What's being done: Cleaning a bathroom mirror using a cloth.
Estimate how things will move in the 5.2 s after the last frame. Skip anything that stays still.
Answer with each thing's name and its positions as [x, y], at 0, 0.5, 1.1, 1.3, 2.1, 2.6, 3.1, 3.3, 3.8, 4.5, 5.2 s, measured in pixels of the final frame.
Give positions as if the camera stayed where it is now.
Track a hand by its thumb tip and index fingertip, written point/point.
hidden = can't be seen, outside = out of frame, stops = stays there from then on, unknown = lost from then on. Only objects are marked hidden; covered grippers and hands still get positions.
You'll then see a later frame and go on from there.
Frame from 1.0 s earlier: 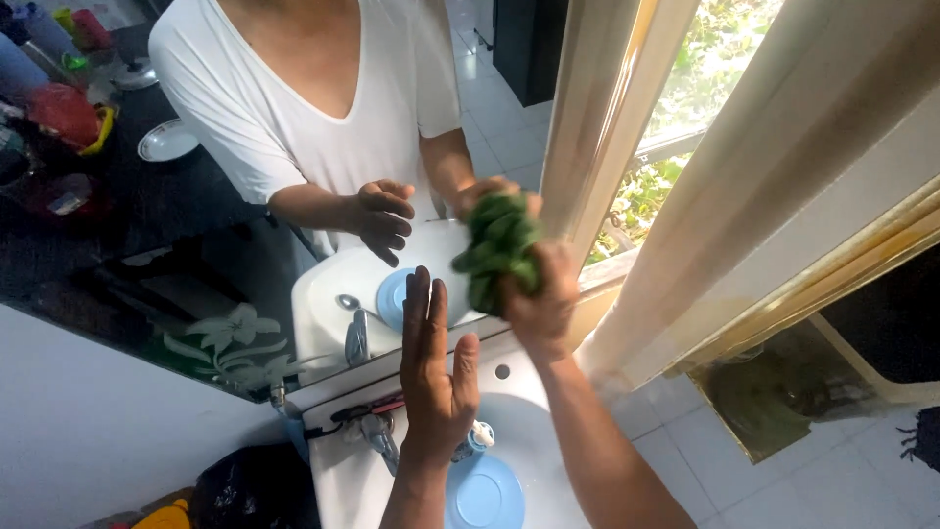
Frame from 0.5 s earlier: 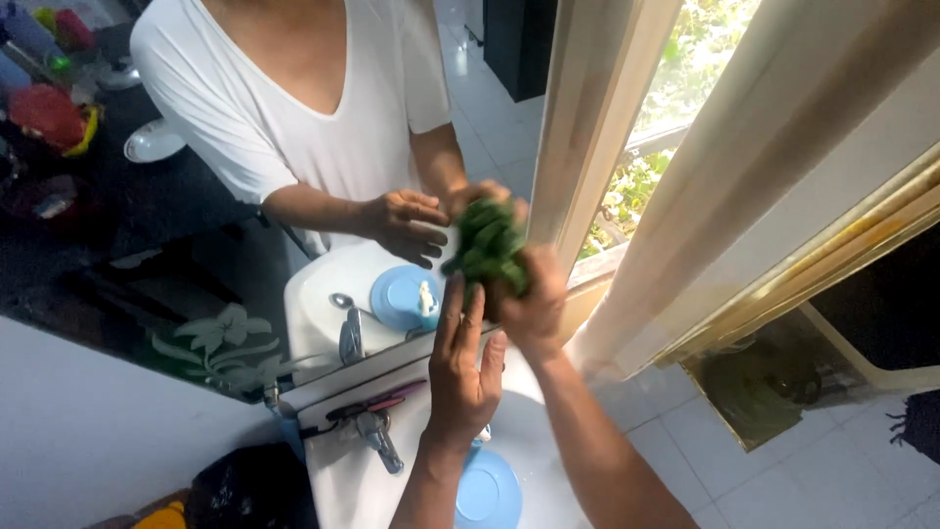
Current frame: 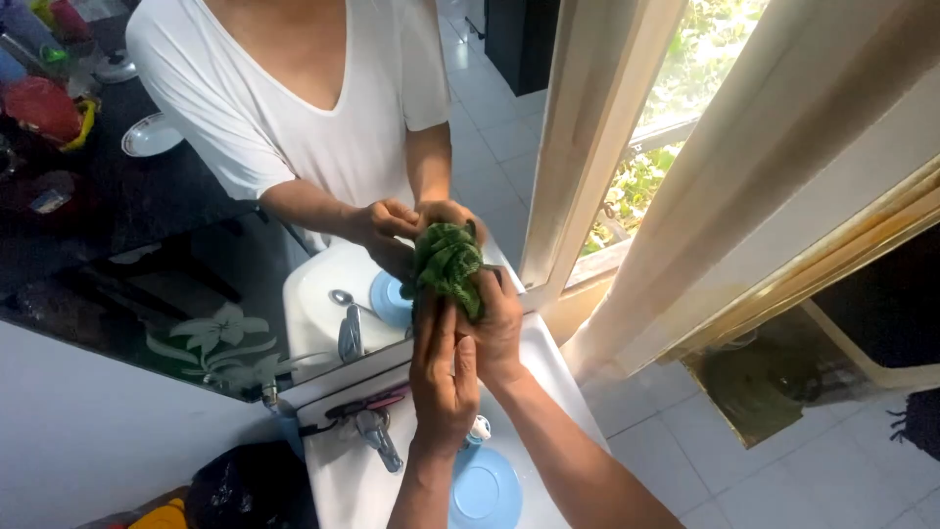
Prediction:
green cloth: [448, 272] [492, 269] [526, 260] [439, 285] [485, 282] [427, 299] [451, 301] [433, 307] [448, 304] [451, 303] [427, 273]
left hand: [466, 339]/[451, 295] [466, 337]/[448, 292] [457, 337]/[438, 294] [459, 334]/[441, 292] [435, 343]/[415, 306] [445, 350]/[429, 312] [444, 353]/[425, 316] [434, 357]/[417, 320] [441, 358]/[425, 322] stops
right hand: [448, 300]/[466, 278] [498, 276]/[513, 257] [531, 267]/[544, 249] [445, 312]/[458, 291] [496, 293]/[508, 281] [433, 329]/[445, 307] [460, 322]/[468, 304] [438, 334]/[448, 311] [457, 323]/[465, 306] [456, 327]/[466, 310] [434, 299]/[445, 272]

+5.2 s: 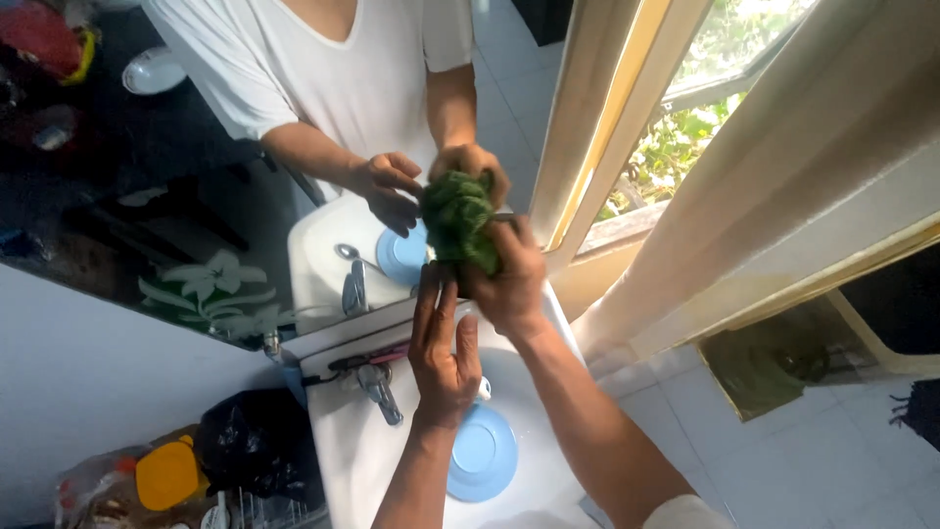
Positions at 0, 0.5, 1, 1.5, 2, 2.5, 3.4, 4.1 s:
green cloth: [460, 228] [475, 210] [512, 204] [411, 229] [329, 231] [413, 210] [359, 239] [386, 259]
left hand: [469, 315]/[452, 276] [446, 321]/[426, 276] [408, 334]/[387, 289] [401, 344]/[379, 295] [384, 348]/[354, 297] [383, 351]/[359, 299] [358, 341]/[323, 289] [369, 340]/[337, 288]
right hand: [464, 257]/[479, 229] [476, 239]/[496, 205] [522, 226]/[539, 194] [425, 263]/[434, 232] [349, 265]/[352, 234] [423, 239]/[438, 206] [374, 278]/[379, 247] [391, 290]/[401, 260]

